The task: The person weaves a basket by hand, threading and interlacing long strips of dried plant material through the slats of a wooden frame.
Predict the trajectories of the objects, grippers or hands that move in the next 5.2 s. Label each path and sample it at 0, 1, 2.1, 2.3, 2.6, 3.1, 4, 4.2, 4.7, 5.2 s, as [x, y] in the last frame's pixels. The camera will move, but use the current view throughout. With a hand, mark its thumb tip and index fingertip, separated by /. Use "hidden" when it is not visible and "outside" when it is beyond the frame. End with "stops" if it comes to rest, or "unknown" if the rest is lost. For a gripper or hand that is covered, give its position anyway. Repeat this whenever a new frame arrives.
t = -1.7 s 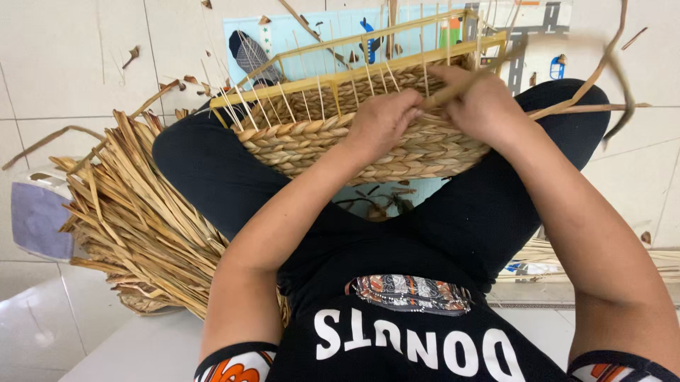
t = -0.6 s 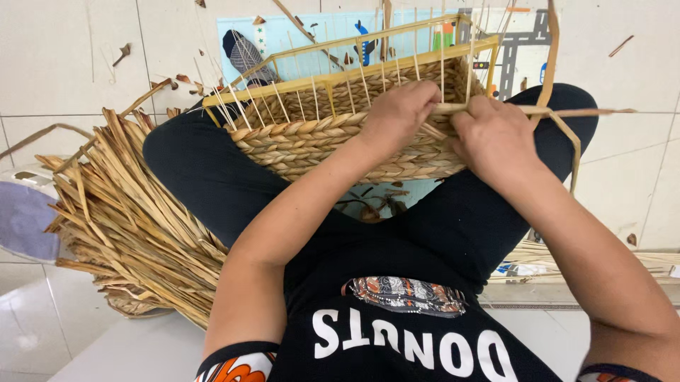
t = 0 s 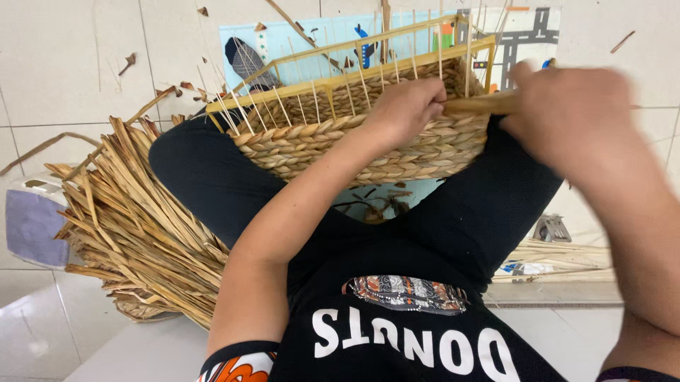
tan dried weaving strip: [489, 104] [528, 122] [516, 183] [539, 133] [497, 132] [624, 136] [499, 96] [540, 49] [528, 30] [450, 20]
left hand: [442, 109]/[437, 110] [441, 107]/[440, 109] [455, 116]/[458, 113] [448, 111]/[446, 110] [448, 100]/[448, 102] [463, 97]/[453, 110] [479, 106]/[470, 104] [476, 100]/[465, 104] [471, 100]/[468, 96] [465, 92]/[465, 95]
right hand: [512, 125]/[539, 88] [482, 118]/[470, 121] [477, 121]/[470, 112] [498, 87]/[485, 74] [461, 113]/[457, 109] [505, 107]/[511, 103] [520, 72]/[529, 71] [497, 101]/[505, 99] [490, 74]/[487, 68] [483, 74]/[474, 67]

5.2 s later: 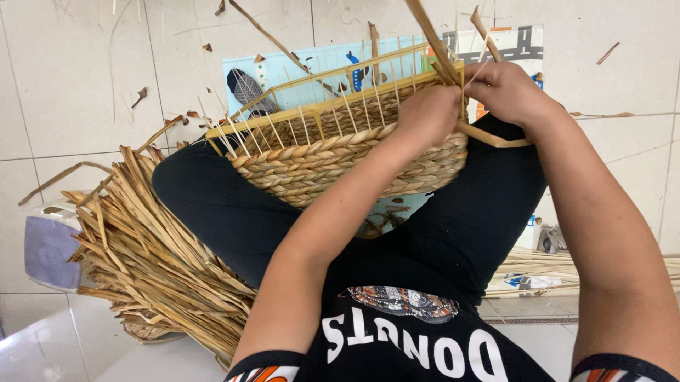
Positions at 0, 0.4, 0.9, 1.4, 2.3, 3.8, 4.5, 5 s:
woven basket with yellow frame: [342, 129] [344, 127] [347, 127] [350, 119] [380, 138] [369, 139] [358, 137] [398, 111]
tan dried weaving strip: [433, 37] [383, 79] [516, 58] [579, 78] [491, 39] [359, 91] [416, 135] [342, 158]
left hand: [454, 104]/[455, 106] [454, 107]/[454, 111] [454, 104]/[452, 107] [475, 92]/[481, 84] [432, 94]/[419, 98] [288, 171]/[285, 167] [298, 155]/[296, 159] [209, 181]/[204, 174]
right hand: [471, 85]/[463, 79] [479, 91]/[480, 81] [537, 74]/[546, 56] [600, 90]/[570, 86] [450, 113]/[465, 104] [314, 169]/[307, 158] [334, 157]/[332, 154] [479, 121]/[489, 123]

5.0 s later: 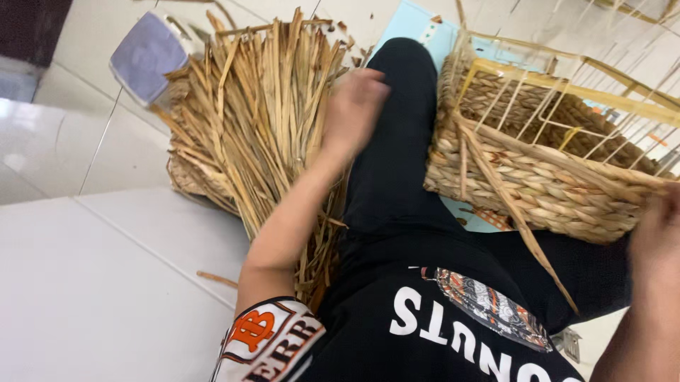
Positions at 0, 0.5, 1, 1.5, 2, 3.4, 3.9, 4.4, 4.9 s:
woven basket with yellow frame: [552, 149] [539, 145] [538, 144] [534, 142] [536, 144] [543, 146] stops
long pale dried plant strip: hidden hidden hidden hidden [268, 88] [161, 196] [493, 180] [584, 187] [614, 214]
left hand: [372, 92]/[370, 83] [250, 154]/[242, 156] [238, 144]/[218, 150] [285, 135]/[281, 127] [276, 116]/[269, 116] [275, 167]/[257, 161] [337, 124]/[335, 111] [457, 166]/[457, 168] [474, 161]/[473, 155]
right hand: [634, 206]/[637, 213] [610, 203]/[616, 198] [600, 212]/[605, 209] [588, 210]/[597, 208] [586, 212]/[596, 211] [453, 199]/[456, 187] [564, 212]/[579, 198] [508, 210]/[504, 193] [493, 174]/[501, 164]

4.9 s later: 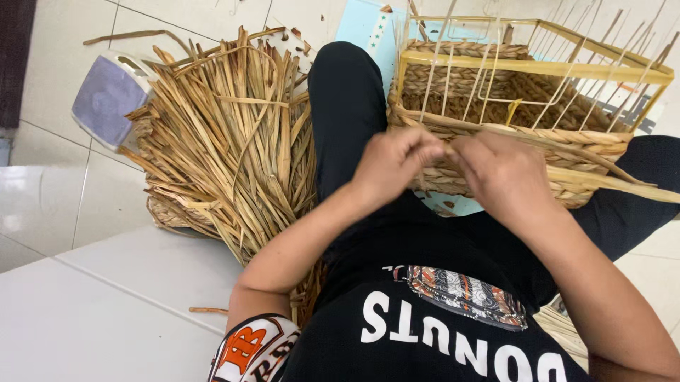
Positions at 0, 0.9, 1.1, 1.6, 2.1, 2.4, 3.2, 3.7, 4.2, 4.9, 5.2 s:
woven basket with yellow frame: [515, 117] [522, 123] [515, 122] [513, 123] [512, 128] [508, 126] [498, 128] [502, 131] [500, 129] [494, 125] [495, 131]
long pale dried plant strip: [574, 178] [591, 158] [585, 151] [609, 187] [533, 191] [492, 193] [473, 165] [578, 106] [586, 140] [573, 159] [579, 157]
left hand: [433, 147]/[432, 141] [430, 111]/[429, 98] [427, 110]/[439, 98] [444, 117]/[440, 114] [444, 123]/[443, 120] [443, 125]/[442, 124] [446, 127]/[454, 121] [458, 137]/[452, 133] [459, 130]/[457, 127] [467, 122]/[476, 113] [474, 132]/[472, 129]
right hand: [452, 159]/[458, 147] [447, 135]/[450, 126] [430, 169]/[453, 153] [485, 110]/[488, 103] [450, 145]/[448, 147] [488, 137]/[494, 115] [491, 179]/[498, 169] [476, 133]/[475, 120] [495, 150]/[488, 142] [613, 166]/[640, 160] [472, 168]/[485, 160]

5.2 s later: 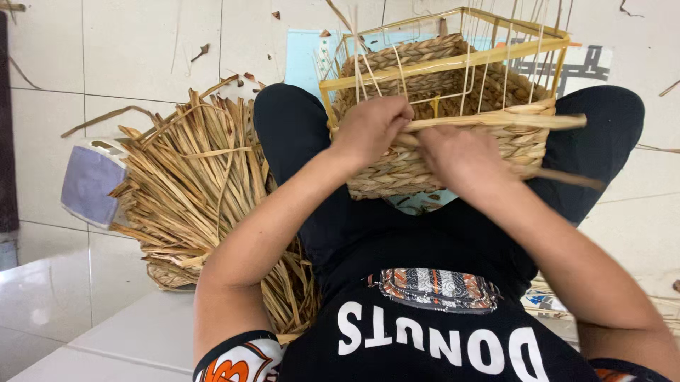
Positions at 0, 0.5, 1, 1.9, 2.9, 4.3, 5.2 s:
woven basket with yellow frame: [441, 111] [441, 114] [442, 111] [441, 110] [436, 110] [433, 111] [426, 122]
long pale dried plant strip: [510, 120] [546, 122] [444, 215] [471, 228] [571, 156] [501, 184] [484, 186]
left hand: [409, 122]/[407, 120] [411, 120]/[408, 122] [414, 125]/[409, 124] [412, 111]/[412, 105] [422, 125]/[414, 115] [410, 128]/[411, 119] [400, 134]/[402, 140]
right hand: [419, 155]/[429, 145] [448, 125]/[453, 116] [465, 242]/[453, 202] [445, 135]/[445, 126] [447, 130]/[459, 124] [426, 139]/[434, 132] [409, 157]/[418, 150]

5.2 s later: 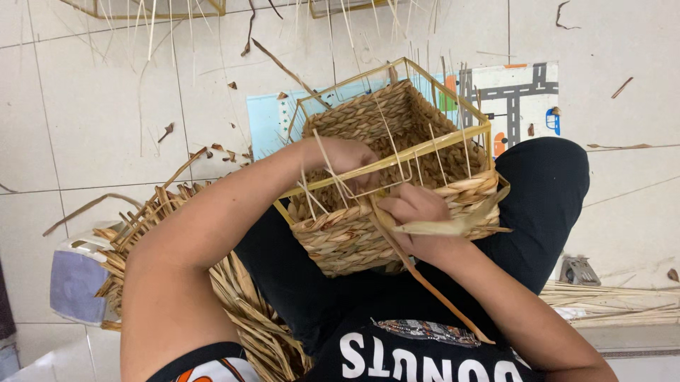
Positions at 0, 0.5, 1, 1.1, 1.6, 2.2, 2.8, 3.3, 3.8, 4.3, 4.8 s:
woven basket with yellow frame: [388, 175] [389, 170] [388, 165] [388, 164] [382, 165] [375, 168] [381, 173] [386, 165] [376, 163] stops
long pale dried plant strip: [452, 227] [462, 270] [333, 101] [299, 123] [361, 191] [399, 182] [423, 182] [446, 181] [527, 166] [491, 159] [506, 167]
left hand: [368, 186]/[372, 190] [360, 180]/[370, 171] [310, 97]/[308, 102] [273, 74]/[266, 85] [378, 163]/[356, 175] [377, 107]/[380, 120] [334, 201]/[335, 198] [371, 180]/[371, 169] [380, 171]/[387, 162] [384, 167]/[385, 165] [391, 169]/[391, 164]
right hand: [375, 214]/[382, 207] [377, 221]/[376, 210] [385, 218]/[390, 190] [401, 213]/[406, 188] [431, 194]/[432, 181] [421, 181]/[421, 174] [356, 146]/[358, 139] [485, 202]/[488, 200] [545, 204]/[562, 196] [393, 218]/[401, 206] [406, 185]/[403, 181]

